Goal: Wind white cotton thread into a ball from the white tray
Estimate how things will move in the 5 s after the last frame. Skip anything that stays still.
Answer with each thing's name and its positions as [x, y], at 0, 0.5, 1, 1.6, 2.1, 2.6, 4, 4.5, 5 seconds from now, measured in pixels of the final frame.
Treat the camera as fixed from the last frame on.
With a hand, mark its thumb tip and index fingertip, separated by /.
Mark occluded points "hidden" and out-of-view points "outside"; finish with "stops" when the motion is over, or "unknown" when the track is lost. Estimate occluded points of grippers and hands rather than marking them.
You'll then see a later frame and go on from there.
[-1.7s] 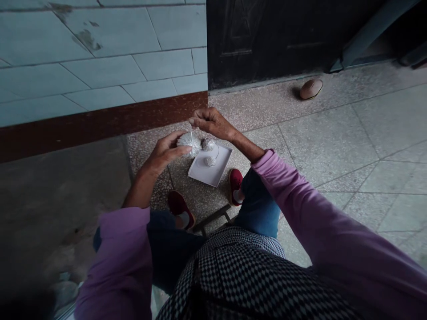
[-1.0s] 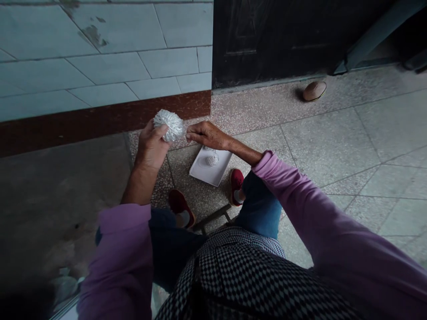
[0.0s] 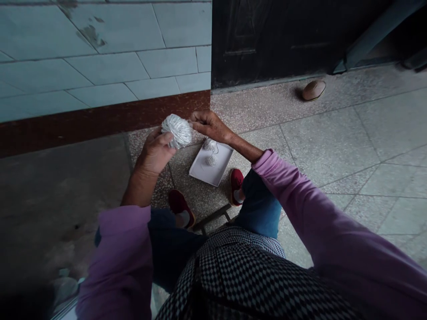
large white cotton thread ball: [177, 131] [168, 126] [186, 136] [178, 131] [169, 125] [170, 128] [195, 139] [165, 125] [188, 142]
left hand: [176, 132]/[176, 126] [163, 121]/[163, 121] [192, 140]/[179, 128] [178, 135]/[178, 122] [174, 132]/[158, 118] [169, 128]/[163, 126] [187, 136]/[192, 143] [167, 125]/[163, 124] [189, 139]/[184, 143]
right hand: [174, 121]/[195, 129] [182, 138]/[189, 145] [177, 107]/[197, 127] [173, 117]/[194, 129] [159, 137]/[184, 142] unknown

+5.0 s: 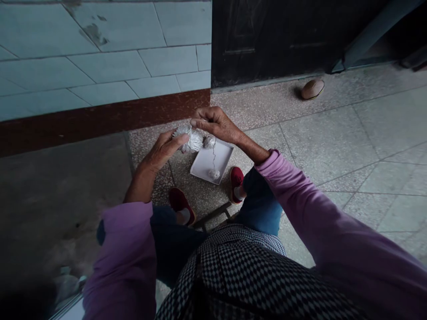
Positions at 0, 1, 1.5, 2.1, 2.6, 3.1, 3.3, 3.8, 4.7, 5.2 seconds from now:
large white cotton thread ball: [189, 139] [165, 123] [191, 142] [171, 126] [186, 138] [185, 135] [176, 127] stops
left hand: [190, 136]/[185, 139] [173, 124]/[160, 117] [193, 144]/[192, 139] [174, 129]/[160, 121] [187, 141]/[185, 132] [181, 140]/[176, 130] [175, 130]/[167, 124] [177, 128]/[166, 117] [175, 129]/[177, 121] [179, 129]/[174, 124]
right hand: [176, 109]/[198, 131] [170, 142]/[186, 150] [176, 106]/[197, 124] [181, 137]/[189, 145] [176, 117]/[194, 132] [174, 113]/[196, 127] [180, 123]/[194, 131] [177, 144]/[186, 150] [182, 127]/[191, 133] [168, 138]/[171, 128]

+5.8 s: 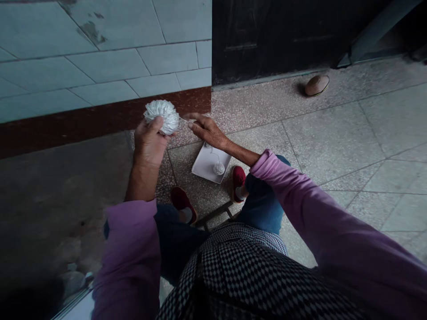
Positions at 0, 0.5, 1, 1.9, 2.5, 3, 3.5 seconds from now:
large white cotton thread ball: [162, 117] [188, 133] [195, 136] [186, 131] [192, 139] [181, 129] [185, 131]
left hand: [165, 117]/[159, 117] [195, 138]/[187, 128] [199, 139]/[194, 137] [185, 129]/[181, 127] [194, 140]/[185, 141] [182, 131]/[178, 122] [189, 137]/[183, 126]
right hand: [180, 125]/[181, 126] [172, 114]/[193, 128] [178, 112]/[200, 125] [183, 129]/[196, 136] [178, 100]/[199, 123] [179, 122]/[194, 135] [177, 114]/[195, 130]

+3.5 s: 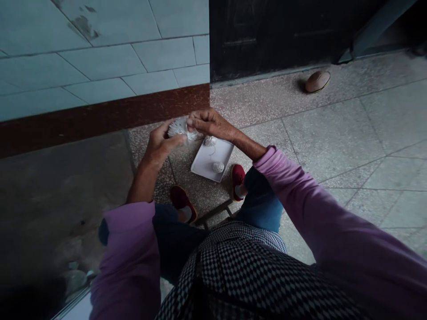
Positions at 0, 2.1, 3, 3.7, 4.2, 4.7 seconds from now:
large white cotton thread ball: [183, 130] [118, 105] [189, 128] [189, 128] [173, 115] [177, 117]
left hand: [187, 136]/[181, 125] [107, 102]/[111, 100] [190, 131]/[187, 121] [197, 140]/[184, 119] [178, 118]/[173, 110] [178, 118]/[175, 112]
right hand: [174, 112]/[193, 128] [200, 111]/[201, 114] [165, 105]/[193, 115] [165, 104]/[194, 114] [167, 129]/[169, 117] [171, 131]/[176, 124]

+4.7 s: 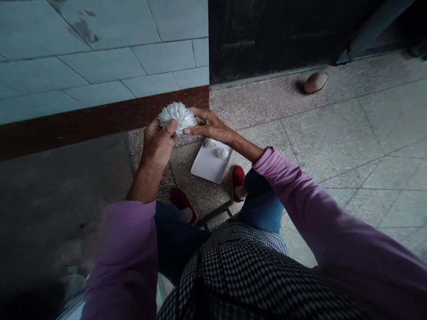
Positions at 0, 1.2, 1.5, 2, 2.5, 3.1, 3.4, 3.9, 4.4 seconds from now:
large white cotton thread ball: [177, 119] [192, 133] [176, 121] [173, 120] [191, 131] [171, 121] [186, 131] [187, 128] [172, 121]
left hand: [178, 121]/[175, 115] [200, 145]/[190, 126] [181, 128]/[174, 116] [185, 124]/[165, 117] [191, 135]/[187, 124] [181, 123]/[168, 116] [193, 139]/[188, 126] [188, 134]/[184, 119] [183, 125]/[168, 115]
right hand: [171, 133]/[177, 127] [183, 104]/[200, 125] [178, 123]/[194, 131] [174, 132]/[190, 141] [183, 102]/[204, 123] [182, 137]/[192, 146] [182, 106]/[199, 124] [191, 115]/[202, 127] [178, 138]/[193, 145]

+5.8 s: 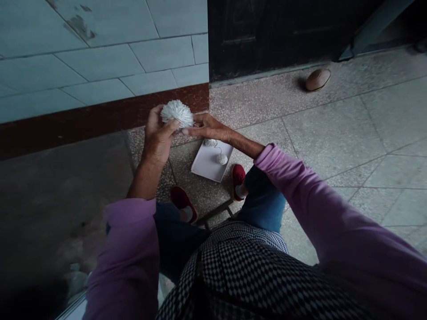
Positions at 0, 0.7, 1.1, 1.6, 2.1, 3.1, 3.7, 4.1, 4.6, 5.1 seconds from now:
large white cotton thread ball: [177, 116] [173, 118] [171, 113] [200, 129] [174, 106] [188, 110] [195, 127] [187, 117] [180, 122] [196, 130]
left hand: [179, 120]/[169, 109] [174, 118]/[170, 114] [179, 113]/[164, 107] [201, 135]/[198, 121] [177, 108]/[170, 103] [189, 113]/[183, 107] [201, 134]/[191, 118] [186, 120]/[182, 107] [189, 127]/[178, 114] [196, 139]/[192, 121]
right hand: [175, 133]/[185, 131] [173, 124]/[185, 130] [187, 135]/[191, 143] [189, 100]/[207, 119] [192, 136]/[201, 141] [192, 112]/[204, 124] [186, 89]/[205, 117] [184, 108]/[202, 122] [181, 112]/[197, 128] [182, 93]/[206, 117]

